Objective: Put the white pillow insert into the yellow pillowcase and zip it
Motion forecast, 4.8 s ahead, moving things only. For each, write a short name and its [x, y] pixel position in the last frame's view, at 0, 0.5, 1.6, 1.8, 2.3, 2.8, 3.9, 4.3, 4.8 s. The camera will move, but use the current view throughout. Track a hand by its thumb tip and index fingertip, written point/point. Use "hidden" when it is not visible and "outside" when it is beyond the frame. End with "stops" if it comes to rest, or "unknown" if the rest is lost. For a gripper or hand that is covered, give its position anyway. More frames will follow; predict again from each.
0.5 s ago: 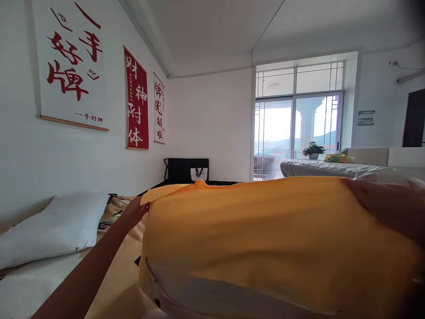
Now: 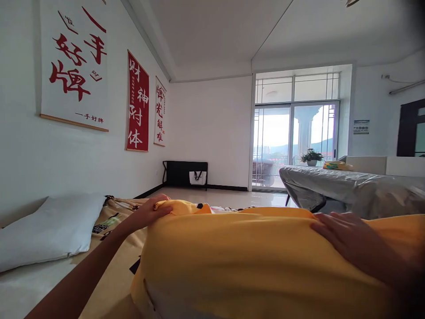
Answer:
yellow pillowcase with white pillow insert: [256, 264] [249, 236] [227, 252] [229, 221] [221, 253] [225, 260] [214, 283] [215, 271] [211, 237]
left hand: [176, 209]/[173, 210] [159, 169]/[150, 177] [152, 197]/[144, 205] [148, 176]/[136, 184] [149, 203]/[137, 208] [141, 201]/[138, 203] [175, 261]/[180, 250] [174, 256]/[168, 260] [169, 212]/[160, 220]
right hand: [308, 226]/[310, 231] [284, 200]/[295, 207] [318, 201]/[311, 200] unknown

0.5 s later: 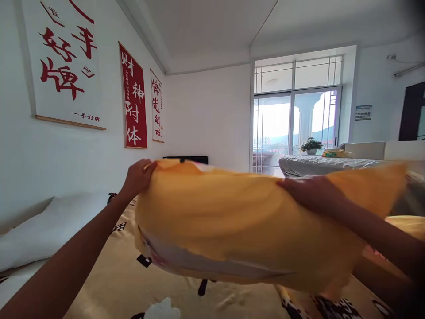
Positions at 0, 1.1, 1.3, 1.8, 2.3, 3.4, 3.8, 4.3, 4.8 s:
yellow pillowcase with white pillow insert: [246, 226] [226, 242] [226, 213] [220, 243] [224, 249] [215, 271] [216, 261] [211, 229] [203, 245]
left hand: [157, 166]/[148, 175] [152, 194]/[144, 202] [146, 174]/[135, 182] [149, 200]/[138, 205] [141, 199]/[138, 201] [178, 253]/[183, 242] [177, 248]/[172, 253] [169, 207]/[161, 216] [157, 232]/[159, 224]
right hand: [279, 190]/[290, 196] [312, 189]/[306, 189] unknown

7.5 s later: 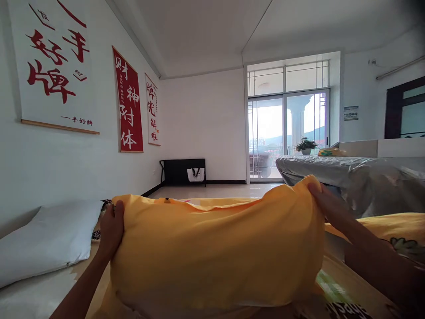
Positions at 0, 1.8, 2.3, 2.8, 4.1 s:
yellow pillowcase with white pillow insert: [218, 255] hidden [230, 253] [228, 254] [217, 262]

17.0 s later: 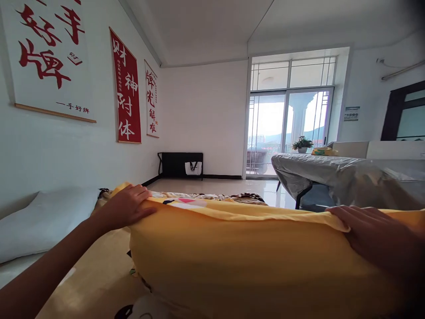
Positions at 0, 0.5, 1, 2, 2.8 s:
yellow pillowcase with white pillow insert: [249, 261] [236, 191] [218, 225] [202, 234] [203, 266]
left hand: [158, 214]/[156, 207] [132, 160]/[126, 166] [127, 163]/[124, 165] [173, 211]/[168, 216] [165, 232]/[161, 228]
right hand: [342, 228]/[324, 220] [329, 169]/[335, 170] [291, 180]/[291, 180] [225, 218]/[230, 224] [236, 233]/[239, 236]

